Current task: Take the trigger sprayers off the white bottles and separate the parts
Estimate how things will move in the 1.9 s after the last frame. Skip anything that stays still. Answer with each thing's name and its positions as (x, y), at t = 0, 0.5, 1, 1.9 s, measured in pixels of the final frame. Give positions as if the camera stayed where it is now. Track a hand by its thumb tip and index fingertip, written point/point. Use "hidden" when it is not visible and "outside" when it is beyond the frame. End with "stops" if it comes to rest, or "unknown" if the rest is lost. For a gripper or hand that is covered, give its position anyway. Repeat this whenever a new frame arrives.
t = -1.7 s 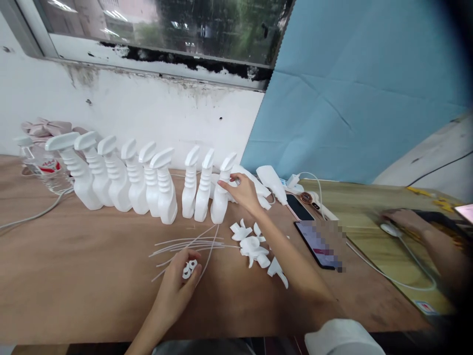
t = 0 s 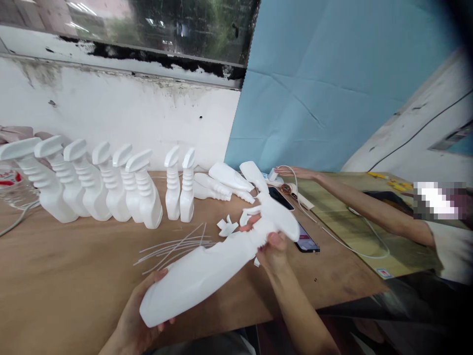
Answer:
white ribbed-neck bottle: (200, 276) (156, 271) (106, 257) hidden
white trigger sprayer head: (276, 217) (342, 206) (360, 177) hidden
thin translucent dip tube: hidden (261, 218) (306, 239) hidden
left hand: (172, 271)/(180, 269) (131, 275)/(136, 268) (105, 270)/(123, 249) unknown
right hand: (267, 230)/(251, 221) (346, 210)/(320, 199) (347, 177)/(329, 181) (252, 172)/(253, 173)

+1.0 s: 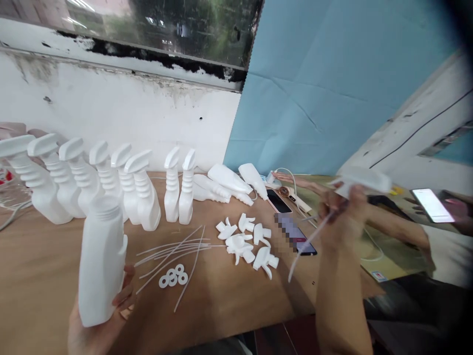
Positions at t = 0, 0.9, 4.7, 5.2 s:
thin translucent dip tube: (307, 244) hidden (150, 249) (179, 237)
right hand: (349, 183)/(330, 186) (251, 174)/(252, 175) (154, 253)/(152, 246) (174, 241)/(170, 252)

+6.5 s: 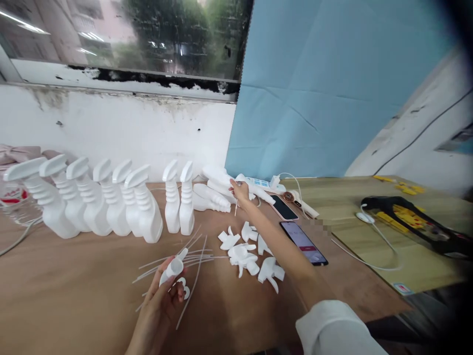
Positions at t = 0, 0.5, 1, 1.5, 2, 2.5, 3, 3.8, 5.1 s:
clear-handled screwdriver: hidden (231, 206) (277, 233) (265, 270) (258, 279) (246, 295) (237, 298) (236, 268) (238, 287)
white ribbed-neck bottle: (215, 205) (210, 176) hidden hidden hidden hidden hidden hidden hidden
white trigger sprayer head: (173, 269) (169, 273) (178, 270) (188, 274) (192, 277) (190, 283) (190, 284) (193, 286) (173, 266)
left hand: (175, 275)/(173, 257) (179, 279)/(170, 258) (186, 275)/(189, 276) (184, 273)/(191, 298) (187, 273)/(185, 310) (195, 288)/(199, 273) (196, 286)/(197, 275) (189, 286)/(199, 278) (181, 280)/(183, 260)

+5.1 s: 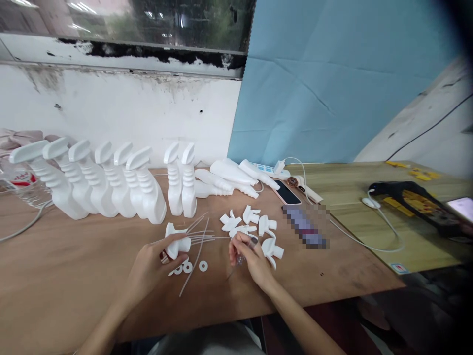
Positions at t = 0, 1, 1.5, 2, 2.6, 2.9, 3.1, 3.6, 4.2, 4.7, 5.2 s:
clear-handled screwdriver: (238, 261) (217, 231) (219, 248) (223, 276) hidden hidden hidden (202, 302) (205, 269) (207, 252) (217, 256)
white trigger sprayer head: (177, 243) (132, 245) (149, 244) (198, 261) (280, 210) (274, 216) (277, 220) stops
white ring gasket: (203, 266) (203, 266) (203, 266) (203, 266) (203, 266) (203, 266) (203, 266) (188, 258) (192, 263) stops
bunch of white ring gaskets: (181, 268) (181, 268) (181, 268) (181, 268) (181, 268) (181, 268) (181, 268) (184, 273) (187, 278) stops
left hand: (184, 255)/(186, 238) (131, 249)/(134, 232) (150, 248)/(151, 232) (196, 259)/(202, 248) (170, 294)/(164, 270) (171, 298)/(157, 270) (180, 292)/(169, 262) (188, 297)/(187, 264) (187, 282)/(187, 251) (192, 208)/(190, 195) (194, 212)/(194, 199)
right hand: (232, 240)/(234, 255) (204, 255)/(201, 254) (197, 238)/(186, 233) (208, 274)/(203, 246) (281, 213)/(286, 207) (276, 218)/(282, 214) (267, 237)/(257, 225) (213, 301)/(191, 270) (223, 265)/(204, 249) (213, 258)/(205, 247) unknown

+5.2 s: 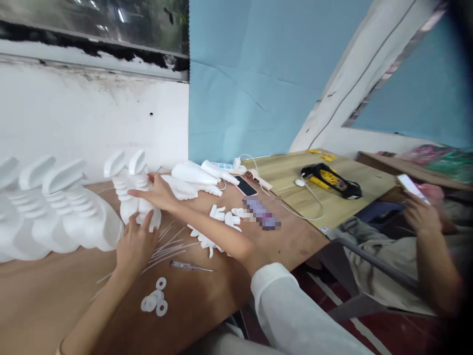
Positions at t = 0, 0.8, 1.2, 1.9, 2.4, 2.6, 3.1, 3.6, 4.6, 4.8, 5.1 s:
white ribbed-neck bottle: (146, 204) (166, 224) (163, 236) (159, 227) (135, 247) (157, 234) (183, 196) (191, 166) stops
white trigger sprayer head: (137, 163) (223, 161) (211, 167) (215, 165) (301, 167) (209, 197) (227, 156) (213, 160) outside outside outside
thin translucent dip tube: hidden hidden hidden hidden (223, 201) (226, 202) (231, 206) (200, 223) (123, 266) (102, 289) hidden
left hand: (156, 226)/(153, 212) (141, 252)/(128, 235) (127, 243)/(146, 241) (125, 252)/(125, 240) (105, 253)/(121, 246) (121, 243)/(134, 237) (126, 225)/(145, 224) (138, 334)/(168, 312) outside outside outside

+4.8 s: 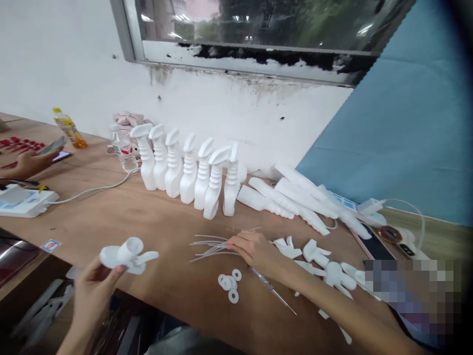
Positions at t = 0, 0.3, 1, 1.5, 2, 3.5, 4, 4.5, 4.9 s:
clear-handled screwdriver: (272, 289) (272, 289) (299, 293) (281, 292) (271, 286) (287, 286) (278, 273) (275, 274) (268, 295)
white trigger sprayer head: (127, 256) (149, 245) (218, 261) (229, 266) (225, 265) (219, 255) (221, 263) (223, 260) (234, 241)
left hand: (126, 259)/(118, 254) (140, 243)/(153, 239) (223, 247)/(220, 267) (227, 250)/(228, 260) (224, 252)/(221, 279) (224, 248)/(217, 265) (227, 250)/(216, 268) (231, 246)/(226, 256) (236, 236)/(229, 237)
right hand: (231, 243)/(228, 247) (241, 264)/(245, 260) (296, 293)/(299, 288) (278, 293)/(281, 292) (270, 284)/(271, 282) (286, 287)/(291, 294) (271, 273)/(274, 280) (272, 270)/(274, 280) (268, 296)/(266, 298)

